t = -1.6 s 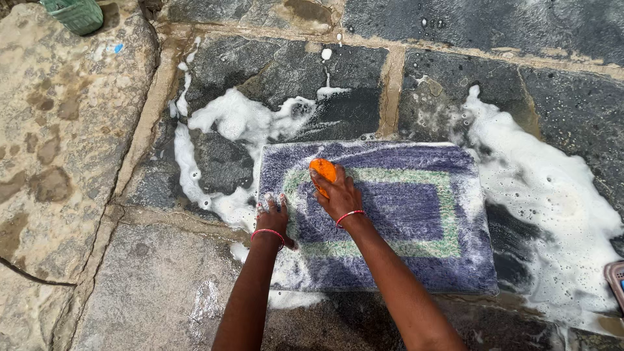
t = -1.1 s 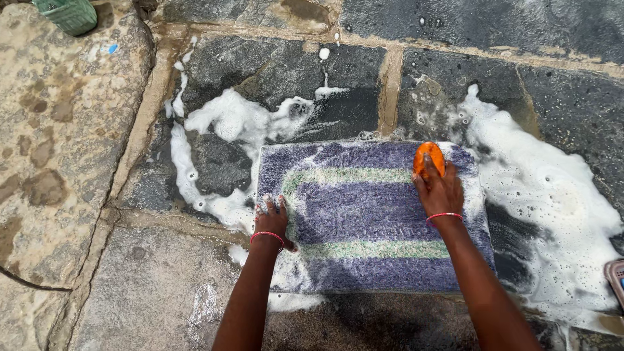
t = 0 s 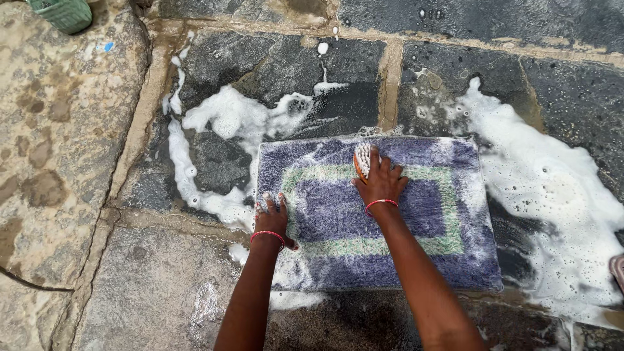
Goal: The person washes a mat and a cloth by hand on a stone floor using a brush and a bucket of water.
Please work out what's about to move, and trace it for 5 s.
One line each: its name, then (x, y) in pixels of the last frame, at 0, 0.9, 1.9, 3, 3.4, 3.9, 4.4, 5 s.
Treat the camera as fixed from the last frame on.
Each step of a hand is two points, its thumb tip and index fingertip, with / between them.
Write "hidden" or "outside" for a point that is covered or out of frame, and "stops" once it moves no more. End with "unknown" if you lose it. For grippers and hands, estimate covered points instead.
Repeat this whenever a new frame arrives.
orange scrub brush: (365, 163) (305, 202) (337, 179) (473, 151) (286, 163) (460, 150) (313, 147) (258, 164)
left hand: (297, 249)/(280, 195) (296, 250)/(281, 198) (295, 247)/(294, 198) (297, 249)/(294, 198) (296, 251)/(293, 200) (300, 250)/(297, 197) (303, 250)/(299, 198) (302, 252)/(292, 202)
right hand: (355, 182)/(376, 149) (314, 229)/(316, 189) (333, 196)/(326, 174) (454, 156)/(463, 138) (277, 183)/(273, 164) (434, 151)/(449, 136) (302, 167)/(299, 149) (252, 182)/(246, 162)

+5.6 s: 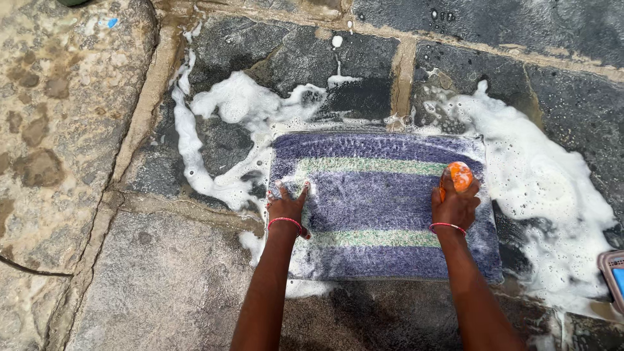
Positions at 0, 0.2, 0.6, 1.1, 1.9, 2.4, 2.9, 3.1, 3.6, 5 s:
orange scrub brush: (456, 180) (349, 202) (484, 224) (317, 260) (366, 246) (498, 206) (498, 221) (509, 245) (500, 190) (454, 162)
purple mat with green border: (381, 204) (381, 204) (381, 204) (381, 204) (381, 204) (381, 204) (379, 208) (381, 208) (380, 206) (360, 200)
left hand: (308, 238)/(307, 184) (306, 238)/(306, 182) (307, 239)/(306, 182) (300, 234)/(307, 185) (303, 236)/(307, 186) (352, 256)/(342, 213) (475, 285)/(477, 269) (477, 279)/(480, 269) (434, 256)/(456, 251) (401, 247)/(411, 235)
right hand: (435, 192)/(447, 172) (338, 225)/(337, 204) (464, 232)/(475, 211) (313, 287)/(309, 262) (358, 269)/(354, 246) (486, 215)/(499, 195) (495, 228)/(506, 208) (503, 257)/(513, 232) (483, 203)/(491, 181) (439, 176)/(445, 154)

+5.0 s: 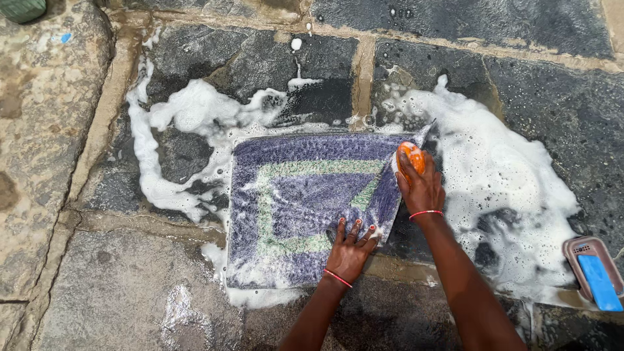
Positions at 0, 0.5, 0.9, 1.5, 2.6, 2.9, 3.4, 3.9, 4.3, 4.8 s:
orange scrub brush: (410, 162) (389, 221) (428, 130) (408, 169) (423, 139) (446, 168) (391, 173) (311, 174) (428, 158) (456, 187)
purple mat with green border: (320, 205) (318, 203) (316, 203) (316, 203) (313, 203) (318, 202) (337, 204) (345, 199) stops
left hand: (366, 249)/(375, 236) (369, 249)/(372, 241) (372, 250)/(371, 244) (368, 252)/(373, 244) (370, 252)/(372, 243) (392, 218)/(389, 220) (319, 237)/(308, 217) (243, 224)/(241, 203) (258, 212)/(250, 186) (320, 228)/(289, 186)
right hand: (398, 177)/(401, 154) (378, 235)/(380, 209) (410, 142)/(417, 121) (395, 183)/(400, 162) (409, 148)/(418, 129) (437, 175)/(448, 157) (379, 191)/(380, 170) (309, 193)/(300, 172) (414, 166)/(427, 148) (458, 185)/(479, 182)

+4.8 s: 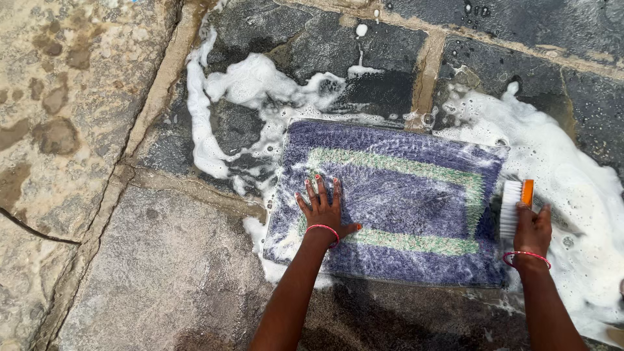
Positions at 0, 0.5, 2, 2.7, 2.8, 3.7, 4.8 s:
orange scrub brush: (518, 206) (446, 159) (361, 174) (389, 152) (341, 195) (411, 112) (477, 136)
purple mat with green border: (390, 203) (389, 202) (457, 217) (453, 222) stops
left hand: (362, 227)/(335, 179) (425, 290)/(423, 238) (331, 228)/(316, 200) (328, 236)/(324, 208) (329, 240)/(324, 213) (326, 236)/(315, 228) (325, 232)/(317, 221)
right hand: (521, 204)/(545, 204) (440, 159)/(459, 153) (338, 203)/(340, 178) (374, 172)/(388, 144) (339, 220)/(337, 196) (397, 130)/(397, 110) (447, 144)/(457, 125)

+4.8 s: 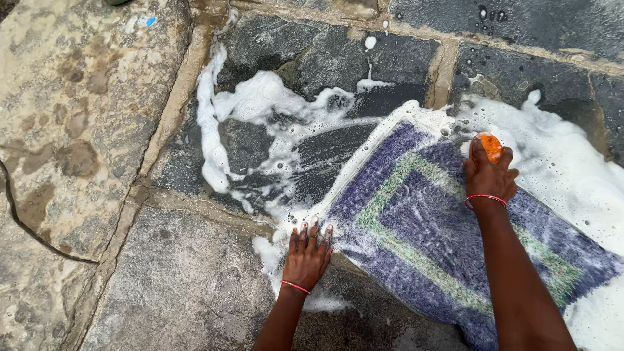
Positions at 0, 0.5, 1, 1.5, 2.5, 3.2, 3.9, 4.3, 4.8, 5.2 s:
orange scrub brush: (487, 152) (574, 270) (445, 219) (400, 202) (390, 228) (383, 249) outside outside stops
purple mat with green border: (461, 225) (461, 225) (461, 225) (461, 225) (461, 225) (461, 225) (461, 225) (454, 248) (436, 239) (435, 220)
left hand: (331, 249)/(324, 237) (337, 253)/(327, 230) (372, 272)/(354, 214) (373, 269)/(356, 215) (371, 265)/(354, 211) (373, 265)/(355, 213) (373, 267)/(355, 213) (374, 266)/(353, 204) (388, 199)/(373, 198) (414, 184)/(406, 182)
right hand: (456, 160)/(465, 141) (507, 235)/(519, 213) (405, 206)/(411, 186) (375, 192)/(382, 170) (373, 227)/(366, 203) (370, 248)/(366, 222) (574, 225)/(609, 204) (543, 250)/(587, 249) (409, 225)/(413, 216) (483, 207)/(470, 224)

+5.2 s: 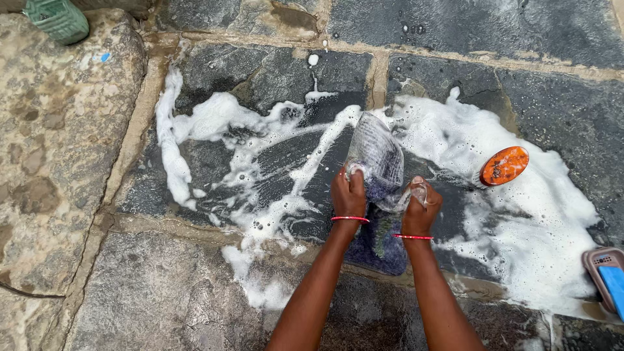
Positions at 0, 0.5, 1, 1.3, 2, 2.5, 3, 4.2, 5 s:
purple mat with green border: (378, 195) (358, 214) (371, 212) (373, 211) (374, 230) (361, 227) (365, 240) (363, 239) (382, 251)
left hand: (360, 170)/(355, 171) (322, 171)/(311, 163) (361, 188)/(354, 190) (360, 183)/(333, 168) (366, 188)/(339, 178) (357, 199)/(343, 196) (360, 217)/(353, 205) (337, 203)/(328, 207) (374, 202)/(361, 181)
right hand: (416, 180)/(409, 196) (396, 199)/(406, 187) (372, 190)/(374, 185) (400, 197)/(415, 192) (378, 199)/(391, 187) (373, 201)/(375, 195) (365, 214)/(367, 206) (378, 200)/(378, 199) (401, 186)/(410, 176)

